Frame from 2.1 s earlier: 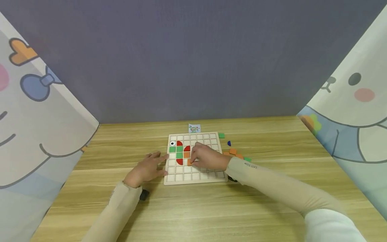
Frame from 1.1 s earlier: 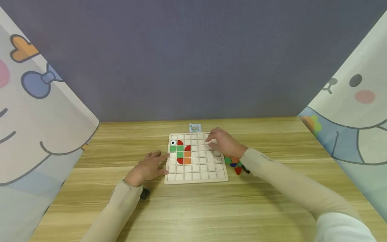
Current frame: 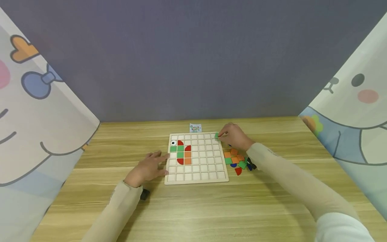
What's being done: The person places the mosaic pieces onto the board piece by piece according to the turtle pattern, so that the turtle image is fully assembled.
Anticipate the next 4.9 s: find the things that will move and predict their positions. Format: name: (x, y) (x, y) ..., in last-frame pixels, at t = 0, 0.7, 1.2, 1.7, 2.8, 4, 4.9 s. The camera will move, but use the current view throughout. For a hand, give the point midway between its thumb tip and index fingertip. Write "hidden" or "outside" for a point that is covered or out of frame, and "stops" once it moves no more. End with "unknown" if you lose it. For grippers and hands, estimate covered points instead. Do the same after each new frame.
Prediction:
green square tile: (217, 136) (195, 148) stops
orange square tile: (234, 152) hidden hidden hidden (233, 150) (197, 155) (195, 155)
right hand: (218, 140) (195, 152) (195, 152) (215, 145) (234, 153) (197, 159) (195, 159)

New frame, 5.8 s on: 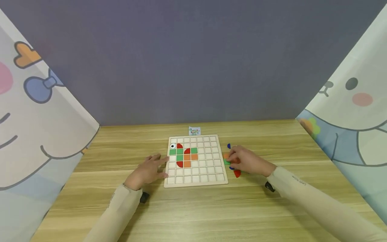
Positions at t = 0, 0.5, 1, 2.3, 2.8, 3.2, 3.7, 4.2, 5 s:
green square tile: (227, 163) (226, 158) (227, 156) (194, 163) stops
orange square tile: (226, 157) (226, 157) (226, 157) (226, 157) (226, 157) (227, 150) (228, 145) (224, 146) (201, 149)
right hand: (229, 167) (228, 164) (228, 159) (194, 169) (196, 168) (220, 151) (229, 152) (226, 152) (202, 153)

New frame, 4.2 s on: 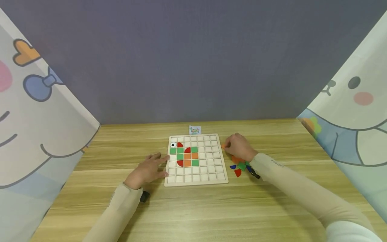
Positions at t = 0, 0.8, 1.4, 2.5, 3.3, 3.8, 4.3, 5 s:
orange square tile: (224, 146) (202, 149) stops
green square tile: hidden hidden hidden (249, 162) (246, 158) (219, 158) (205, 156) (202, 155)
right hand: (226, 151) (202, 153) (202, 153) (249, 166) (250, 163) (222, 163) (206, 161) (204, 160)

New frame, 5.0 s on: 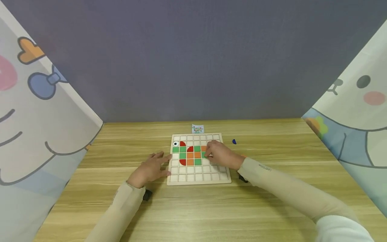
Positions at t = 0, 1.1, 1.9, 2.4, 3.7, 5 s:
orange square tile: hidden (236, 158) (232, 158) (210, 161) (205, 161) (205, 161)
right hand: (207, 160) (242, 167) (234, 162) (210, 166) (244, 163) (235, 180)

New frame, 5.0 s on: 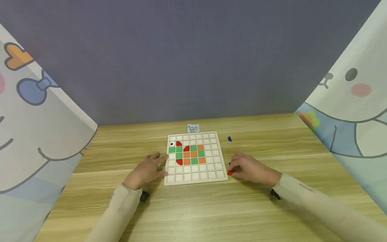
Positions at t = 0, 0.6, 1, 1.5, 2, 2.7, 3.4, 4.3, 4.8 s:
red quarter-circle tile: (231, 172) (219, 159) (218, 160) (209, 147) stops
right hand: (231, 178) (223, 164) (218, 165) (210, 151) (210, 148) (207, 151) (209, 149) (235, 150) (239, 154)

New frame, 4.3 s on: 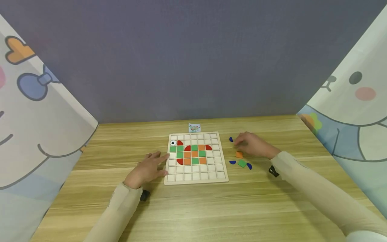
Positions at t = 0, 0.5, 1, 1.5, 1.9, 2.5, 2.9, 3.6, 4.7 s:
orange square tile: (239, 155) (240, 151) (221, 152) (210, 153) stops
green square tile: (242, 164) (242, 164) (242, 164) hidden hidden hidden (242, 164) (217, 163) (211, 160)
right hand: (237, 150) (241, 154) (222, 155) (211, 158) (210, 158) (230, 161) (242, 168) (218, 168) (226, 163)

